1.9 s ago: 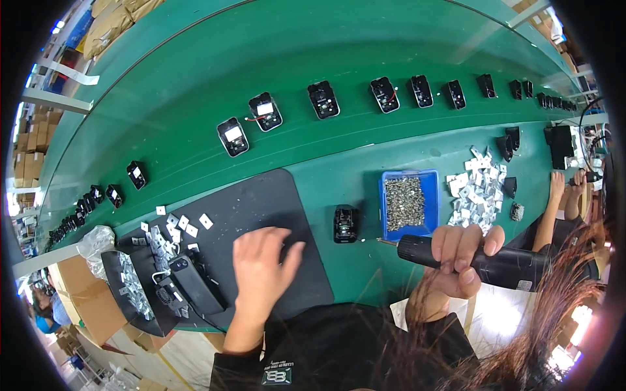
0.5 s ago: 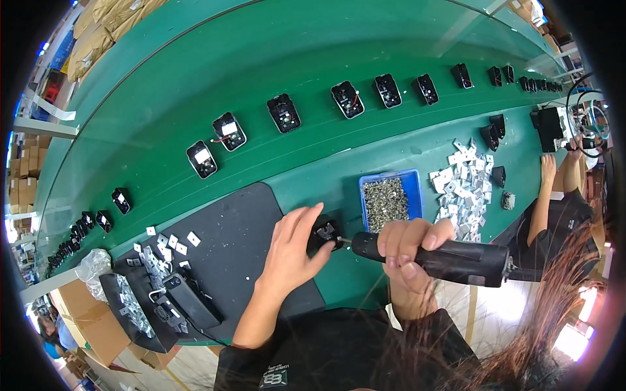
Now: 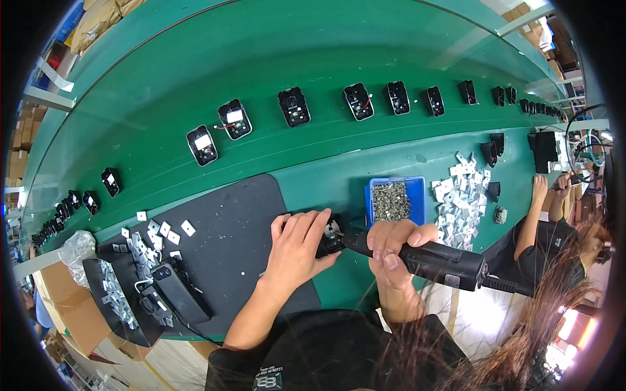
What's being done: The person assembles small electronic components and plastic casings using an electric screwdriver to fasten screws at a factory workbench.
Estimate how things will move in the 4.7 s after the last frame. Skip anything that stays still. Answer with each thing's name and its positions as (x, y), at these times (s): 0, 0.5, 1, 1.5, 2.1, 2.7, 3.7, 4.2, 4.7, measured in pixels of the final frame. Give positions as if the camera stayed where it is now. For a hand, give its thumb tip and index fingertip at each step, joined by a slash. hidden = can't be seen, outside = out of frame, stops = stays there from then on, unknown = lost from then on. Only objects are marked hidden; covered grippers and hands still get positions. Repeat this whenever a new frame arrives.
black electric screwdriver: (419, 256) (422, 253) (423, 252) (424, 252) (420, 256) (487, 242) (472, 196) (480, 206) (498, 233)
black plastic casing: (328, 238) (332, 236) (338, 234) (343, 231) (346, 229) (343, 154) (306, 103) stops
black plastic casing: (294, 107) (294, 107) (294, 107) (294, 107) (294, 107) (294, 107) (333, 197) (333, 213) (333, 213)
small square metal plate: (188, 228) (188, 228) (188, 228) (188, 228) (188, 228) (188, 228) (188, 228) (199, 226) (210, 223)
left hand: (333, 255)/(327, 213) (335, 253)/(335, 212) (341, 249)/(341, 209) (344, 249)/(346, 209) (345, 249)/(348, 207) (338, 180)/(339, 133) (325, 221)/(326, 171) (238, 232)/(221, 212) (218, 222)/(209, 224)
right hand: (379, 256)/(414, 241) (386, 251)/(418, 237) (379, 247)/(415, 237) (384, 267)/(409, 251) (379, 272)/(401, 256) (472, 256)/(501, 233) (445, 183)/(470, 169) (472, 198)/(493, 179) (487, 243)/(512, 213)

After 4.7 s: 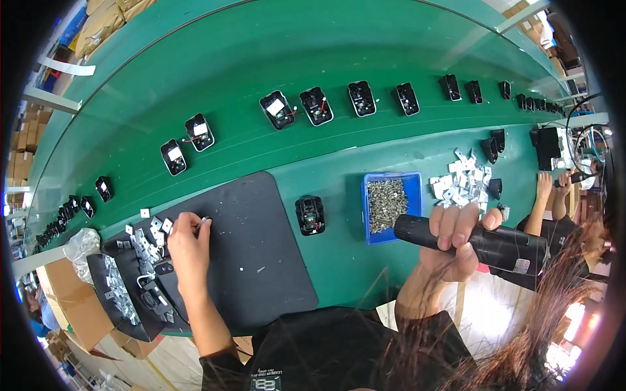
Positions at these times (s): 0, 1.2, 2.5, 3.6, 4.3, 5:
black electric screwdriver: (474, 242) (475, 240) (480, 236) (483, 254) (480, 256) (468, 240)
black plastic casing: (310, 215) (320, 219) (330, 214) (349, 211) stops
small square metal plate: (201, 223) (313, 216) (323, 211) (347, 208) stops
left hand: (207, 222)/(198, 223) (311, 221)/(303, 204) (318, 216)/(314, 217) (362, 254)/(363, 246) (368, 259)/(374, 250) (367, 252)/(367, 226)
right hand: (461, 252)/(491, 222) (464, 243)/(489, 219) (468, 245)/(491, 220) (492, 279)/(516, 250) (490, 281)/(512, 252) (471, 261)/(493, 232)

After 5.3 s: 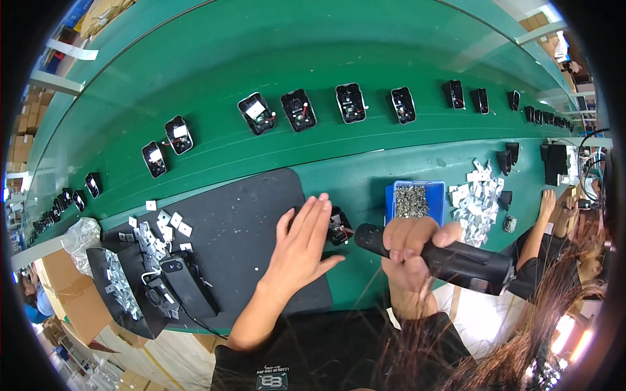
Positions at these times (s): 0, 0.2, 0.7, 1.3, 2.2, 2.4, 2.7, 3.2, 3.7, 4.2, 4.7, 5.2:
black electric screwdriver: (435, 257) (425, 248) (427, 245) (424, 247) (424, 240) (424, 229) (421, 210) (503, 231) (515, 224) (424, 170) (337, 103) (336, 103)
black plastic casing: (336, 226) (337, 225) (340, 225) (346, 224) (345, 219) (350, 219) (350, 219) (357, 217) (350, 121) (309, 90) (296, 91) (296, 91)
small square metal plate: (335, 220) (340, 216) (344, 214) (348, 213) (348, 212) (352, 212) (354, 212) (357, 212) (350, 121) (308, 87) (297, 90) (297, 90)
left hand: (336, 258)/(327, 205) (340, 245)/(336, 201) (341, 242)/(343, 200) (344, 242)/(348, 199) (356, 238)/(355, 195) (359, 235)/(358, 193) (356, 235)/(356, 192) (359, 235)/(360, 191) (340, 151)/(341, 99) (312, 110)/(297, 64) (276, 183)/(279, 170) (272, 183)/(285, 176)
right hand: (413, 265)/(443, 239) (389, 246)/(425, 232) (387, 240)/(422, 230) (379, 248)/(414, 225) (375, 247)/(403, 229) (381, 241)/(404, 217) (379, 232)/(390, 207) (476, 244)/(505, 193) (515, 230)/(528, 183) (394, 175)/(398, 138) (303, 106)/(312, 81) (299, 113)/(304, 84)

